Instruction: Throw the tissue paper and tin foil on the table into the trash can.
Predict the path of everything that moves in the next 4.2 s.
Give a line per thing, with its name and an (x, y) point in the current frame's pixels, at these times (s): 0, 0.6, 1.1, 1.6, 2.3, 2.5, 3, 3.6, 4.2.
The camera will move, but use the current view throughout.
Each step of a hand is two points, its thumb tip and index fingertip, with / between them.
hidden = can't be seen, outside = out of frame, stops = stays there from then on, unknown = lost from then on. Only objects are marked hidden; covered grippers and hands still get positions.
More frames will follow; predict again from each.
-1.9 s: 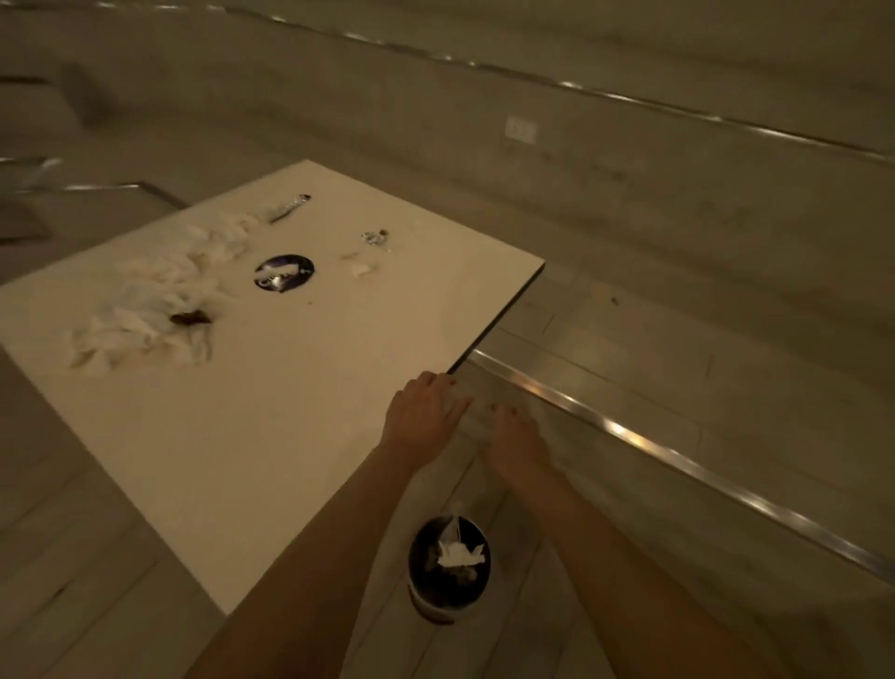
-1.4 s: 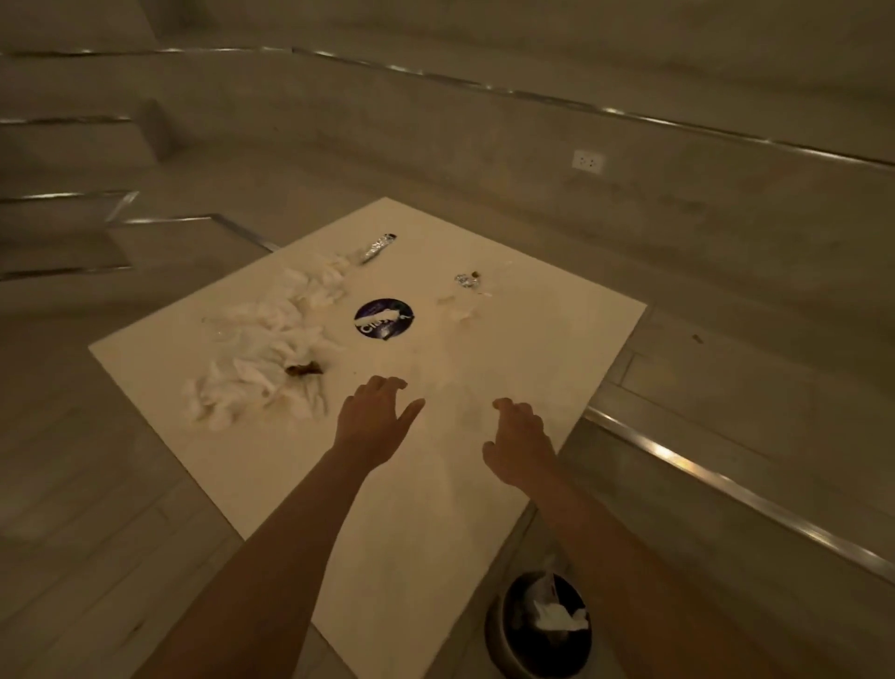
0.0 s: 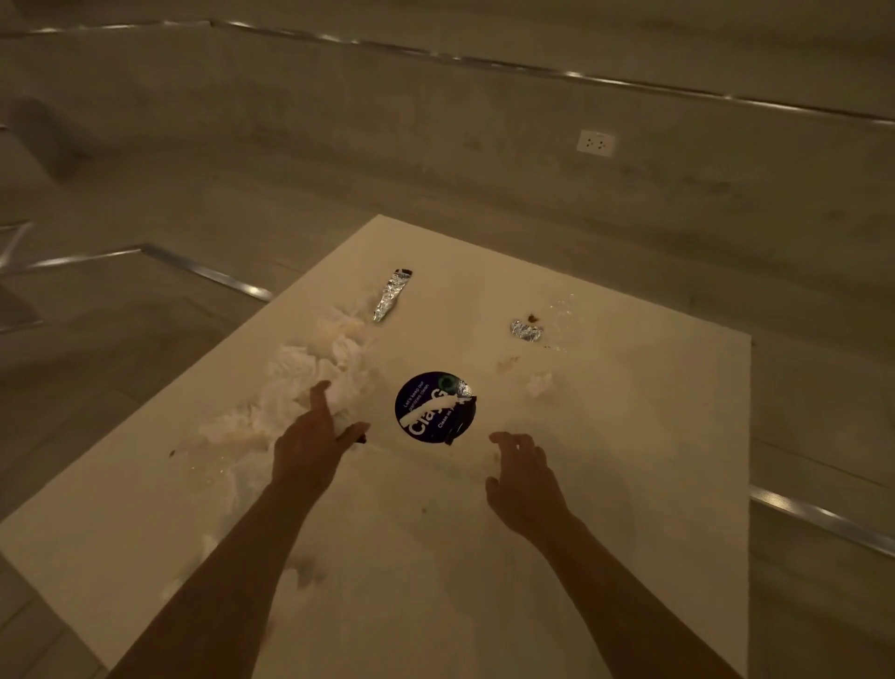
large bunch of white tissue: (315, 378) (331, 374) (367, 383) (394, 384) (428, 350) (441, 350) (448, 352) (480, 345) (683, 473)
small white tissue wad: (538, 384) (538, 384) (538, 384) (511, 372) hidden hidden hidden hidden hidden
small crumpled foil piece: (526, 329) (526, 329) (526, 329) (526, 329) (526, 329) (530, 329) (532, 332) (543, 358) (769, 536)
left hand: (369, 423)/(329, 385) (309, 393)/(297, 396) (359, 378)/(363, 342) (380, 359)/(371, 371) (417, 340)/(406, 334) (437, 347)/(415, 345) (444, 355)/(434, 354) (467, 352)/(460, 341) (659, 475)/(651, 453)
right hand: (497, 474)/(490, 433) (426, 418)/(424, 390) (457, 384)/(453, 368) (494, 368)/(516, 351) (517, 314)/(564, 303) (514, 325)/(557, 305) (533, 332)/(534, 334) (552, 361)/(554, 352) (783, 552)/(775, 537)

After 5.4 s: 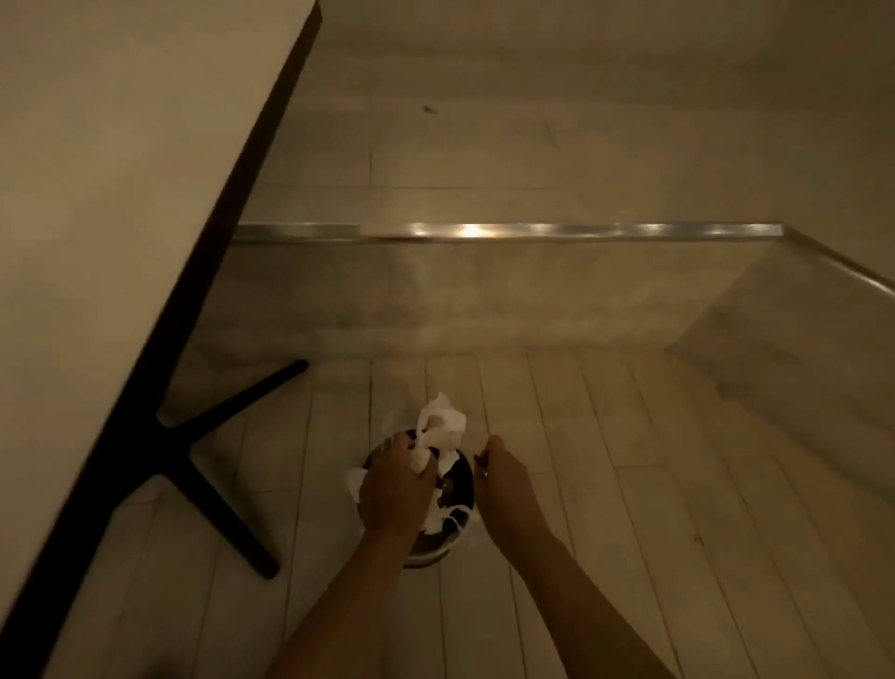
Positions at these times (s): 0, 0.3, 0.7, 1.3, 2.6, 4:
large bunch of white tissue: (436, 431) (428, 441) (415, 450) (403, 478) stops
small crumpled foil piece: (481, 466) (460, 471) (437, 476) hidden hidden hidden
left hand: (428, 449)/(418, 444) (440, 469)/(416, 450) (424, 472)/(400, 453) (369, 367)/(358, 343) outside outside
right hand: (479, 459)/(479, 465) (442, 474)/(447, 464) (414, 505)/(443, 470) (442, 390)/(449, 374) outside outside

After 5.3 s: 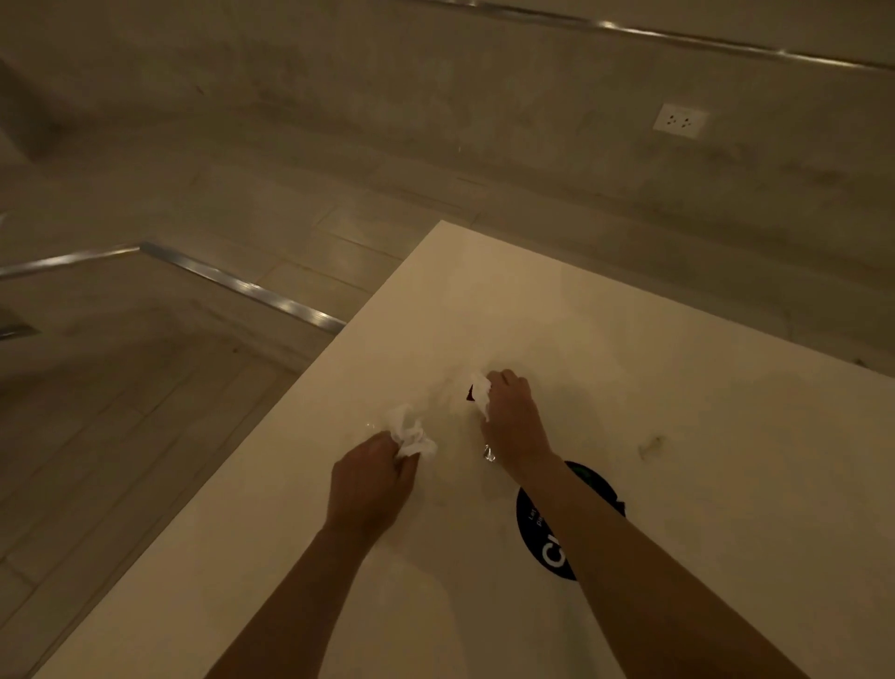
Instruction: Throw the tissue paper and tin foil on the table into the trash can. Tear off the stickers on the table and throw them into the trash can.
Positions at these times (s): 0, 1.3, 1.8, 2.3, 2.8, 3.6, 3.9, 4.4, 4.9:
long tin foil strip: (482, 427) outside outside outside hidden hidden hidden hidden hidden
crumpled white tissue: (408, 435) outside outside outside outside outside outside stops
thin white tissue piece: (480, 393) outside outside outside outside outside outside stops
left hand: (413, 451)/(397, 473) outside outside outside outside outside outside outside outside
right hand: (496, 415)/(483, 400) outside outside outside outside outside outside outside outside

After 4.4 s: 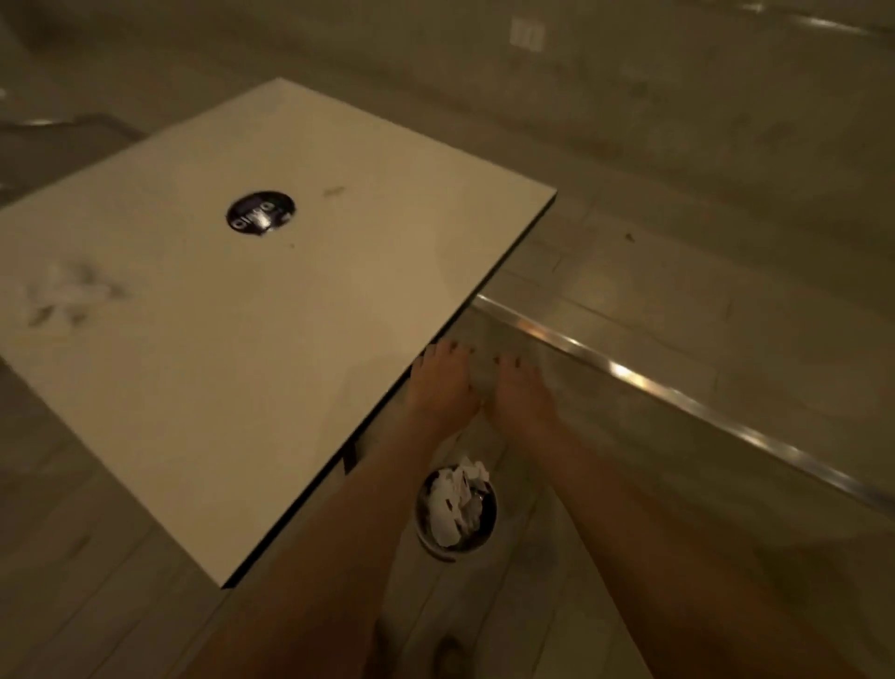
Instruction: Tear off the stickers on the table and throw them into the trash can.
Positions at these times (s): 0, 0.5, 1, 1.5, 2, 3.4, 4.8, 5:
crumpled white tissue: (67, 294) (67, 294) (67, 294) (72, 279) (96, 203) (215, 182) (232, 218) (259, 242)
tiny paper scrap: (333, 192) (333, 192) (333, 192) (333, 192) (333, 192) (333, 228) (294, 269) (327, 298)
left hand: (469, 382)/(468, 350) (283, 336)/(278, 300) (124, 318)/(123, 286) (92, 291)/(83, 271) (85, 198)/(107, 216) (238, 185)/(230, 191) (256, 231)/(263, 229) (284, 255)/(292, 252)
right hand: (492, 394)/(499, 361) (356, 343)/(353, 307) (227, 318)/(234, 287) (189, 276)/(197, 248) (205, 225)/(209, 206) (333, 223)/(329, 222) (287, 262)/(294, 265) (319, 294)/(326, 295)

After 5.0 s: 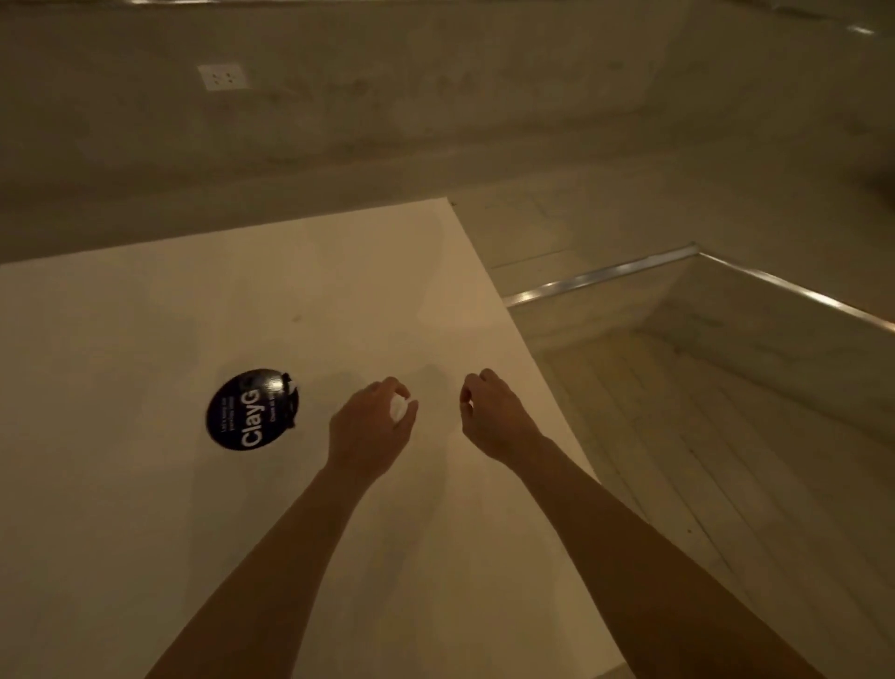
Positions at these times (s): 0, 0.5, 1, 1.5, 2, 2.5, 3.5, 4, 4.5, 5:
crumpled white tissue: (399, 407) (609, 377) (630, 403) (573, 443) (555, 453) (617, 456) hidden hidden hidden hidden
tiny paper scrap: (467, 399) (633, 388) (655, 406) hidden hidden hidden hidden hidden hidden hidden
left hand: (414, 399)/(405, 393) (608, 373)/(595, 371) (629, 397)/(619, 400) (578, 439)/(558, 438) (560, 447)/(542, 446) (600, 391)/(586, 388) (362, 489)/(348, 478) (320, 500)/(311, 488) (305, 489)/(304, 484) (266, 443)/(268, 423)
right hand: (471, 399)/(468, 396) (635, 382)/(630, 381) (654, 402)/(650, 400) (594, 448)/(587, 444) (567, 458)/(557, 453) (619, 400)/(604, 391) (428, 421)/(413, 406) (361, 419)/(359, 399) (344, 404)/(344, 402) (330, 399)/(331, 403)

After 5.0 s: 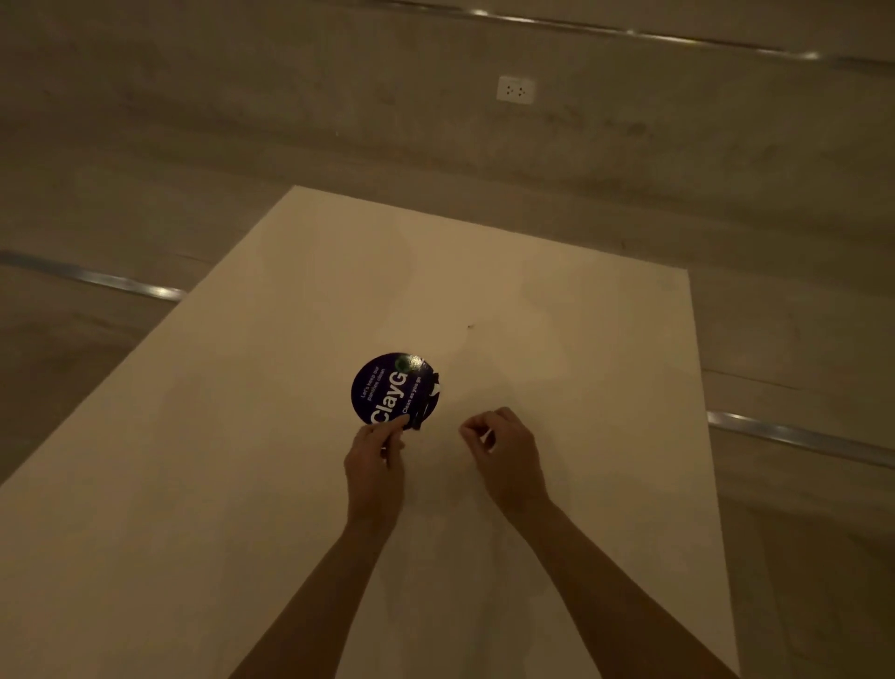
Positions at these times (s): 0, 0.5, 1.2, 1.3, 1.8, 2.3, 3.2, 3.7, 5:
left hand: (390, 434)/(402, 415) (413, 376)/(424, 403) (409, 352)/(399, 378) (407, 350)/(396, 375) (401, 350)/(395, 379) (421, 358)/(415, 394) (390, 401)/(372, 438) (400, 394)/(398, 434) (359, 386)/(344, 433)
right hand: (466, 427)/(464, 431) (418, 396)/(415, 397) (472, 331)/(486, 325) (470, 324)/(482, 324) (463, 332)/(465, 338) (420, 382)/(414, 381) (456, 432)/(457, 429) (395, 436)/(396, 429) (421, 434)/(424, 435)

